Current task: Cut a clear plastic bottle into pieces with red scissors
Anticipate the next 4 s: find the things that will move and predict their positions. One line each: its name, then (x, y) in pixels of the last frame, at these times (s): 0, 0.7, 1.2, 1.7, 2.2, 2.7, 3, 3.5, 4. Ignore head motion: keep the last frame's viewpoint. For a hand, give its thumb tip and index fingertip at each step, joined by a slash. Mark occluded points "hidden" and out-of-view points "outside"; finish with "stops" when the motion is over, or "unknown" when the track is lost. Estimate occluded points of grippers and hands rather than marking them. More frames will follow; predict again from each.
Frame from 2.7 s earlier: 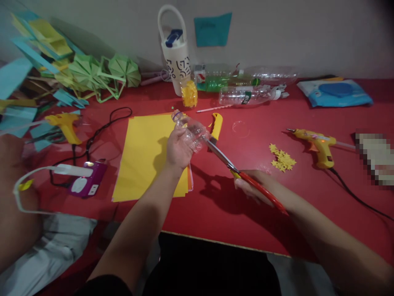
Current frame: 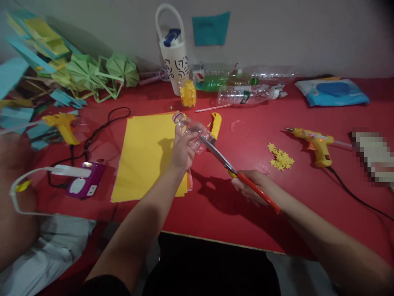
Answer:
left hand: (198, 132)/(188, 119) (201, 134)/(191, 119) (192, 132)/(192, 115) (182, 118)/(195, 123) (180, 119)/(192, 123) (183, 117)/(196, 122) (182, 116)/(195, 120) (189, 119)/(198, 125) (190, 119)/(197, 125)

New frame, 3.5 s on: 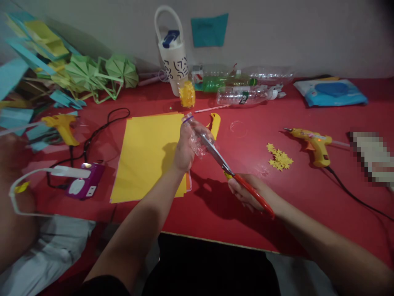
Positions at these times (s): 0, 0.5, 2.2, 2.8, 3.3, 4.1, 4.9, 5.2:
clear plastic bottle top section: (198, 137) (198, 137) (203, 138) (204, 139) (205, 140) (186, 127) (194, 135) (197, 135)
red-handled scissors: (230, 172) (230, 171) (231, 170) (231, 170) (232, 169) (245, 172) (241, 172) (240, 174)
left hand: (188, 119)/(198, 125) (189, 120)/(197, 125) (200, 130)/(203, 128) unknown
right hand: (220, 180)/(237, 191) (219, 181)/(238, 190) (220, 178)/(238, 191) (220, 177)/(238, 190) (222, 175)/(236, 189) (234, 189)/(254, 186) (238, 183)/(248, 193) (237, 185)/(246, 194)

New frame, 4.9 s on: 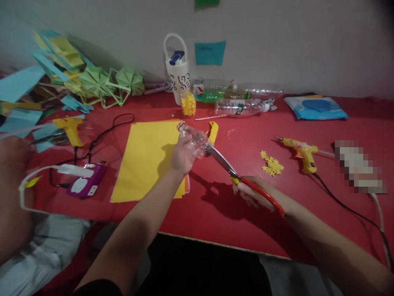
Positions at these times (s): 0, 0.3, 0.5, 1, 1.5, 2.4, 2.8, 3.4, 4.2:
clear plastic bottle top section: (194, 140) (196, 140) (197, 141) (198, 142) (197, 141) (198, 143) (198, 143) (199, 144) (202, 145)
left hand: (192, 135)/(192, 131) (196, 137)/(195, 127) (197, 138)/(195, 129) (198, 138)/(195, 130) (198, 137)/(196, 131) (187, 127)/(199, 131) (187, 127)/(199, 133) (191, 128)/(200, 134) (195, 131)/(203, 135)
right hand: (232, 184)/(242, 195) (231, 186)/(240, 196) (230, 186)/(238, 196) (231, 183)/(238, 196) (228, 183)/(240, 196) (222, 186)/(235, 196) (221, 189)/(238, 198) (221, 187)/(237, 197) (221, 185)/(234, 196)

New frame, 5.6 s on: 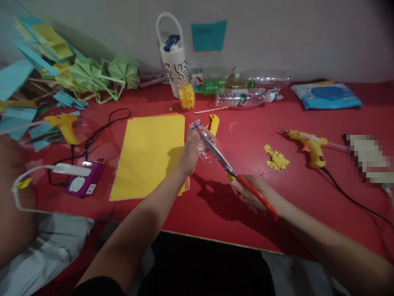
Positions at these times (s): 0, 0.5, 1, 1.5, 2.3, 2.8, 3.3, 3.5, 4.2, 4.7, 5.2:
clear plastic bottle top section: (204, 141) (205, 143) (206, 144) (196, 135) (190, 133) (192, 135) (194, 137) stops
right hand: (223, 183)/(238, 193) (222, 182)/(239, 193) (221, 182)/(240, 192) (229, 178)/(237, 191) (228, 189)/(246, 191) (227, 188)/(246, 191) (225, 184)/(240, 193) (226, 184)/(240, 193) (222, 182)/(240, 192) stops

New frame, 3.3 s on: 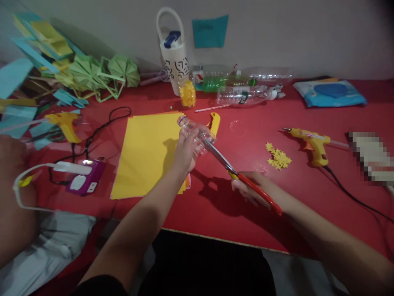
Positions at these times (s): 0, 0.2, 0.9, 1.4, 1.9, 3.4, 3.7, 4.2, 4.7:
clear plastic bottle top section: (195, 135) (195, 135) (195, 134) (197, 135) (196, 135) (201, 135) (201, 136) (203, 136) (205, 136)
left hand: (199, 126)/(194, 127) (200, 126)/(194, 126) (200, 126)/(194, 126) (204, 128)/(195, 126) (202, 127)/(194, 126) (206, 134)/(200, 119) (206, 134)/(203, 122) (209, 138)/(204, 127) (211, 140)/(203, 121)

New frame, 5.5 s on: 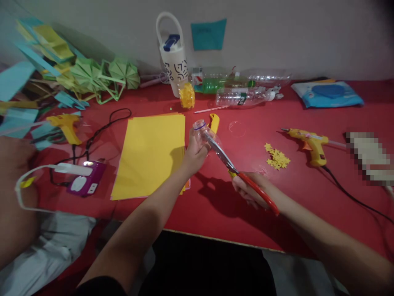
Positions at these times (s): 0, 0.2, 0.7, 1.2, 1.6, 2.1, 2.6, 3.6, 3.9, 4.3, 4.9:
clear plastic bottle top section: (204, 136) (204, 136) (204, 136) (204, 135) (192, 133) (194, 134) (189, 133) (194, 136) (194, 135) (194, 135) (178, 128)
red-handled scissors: (235, 171) (235, 171) (235, 171) (236, 171) (236, 168) (237, 167) (240, 170) (235, 173) (234, 173) (233, 171) (222, 155)
left hand: (213, 143)/(206, 124) (212, 144)/(206, 125) (212, 143)/(206, 124) (213, 144)/(205, 123) (196, 132)/(189, 122) (190, 131)/(193, 121) (189, 129)/(185, 124) (199, 127)/(194, 128) (198, 127)/(193, 128) (198, 126)/(193, 128) (183, 121)/(176, 121)
right hand: (224, 179)/(241, 189) (224, 178)/(241, 189) (221, 180)/(242, 188) (222, 179)/(239, 187) (226, 178)/(240, 189) (226, 177)/(241, 185) (229, 182)/(249, 185) (226, 185)/(243, 192) (227, 183)/(241, 191) (225, 179)/(242, 188) (218, 166)/(230, 174)

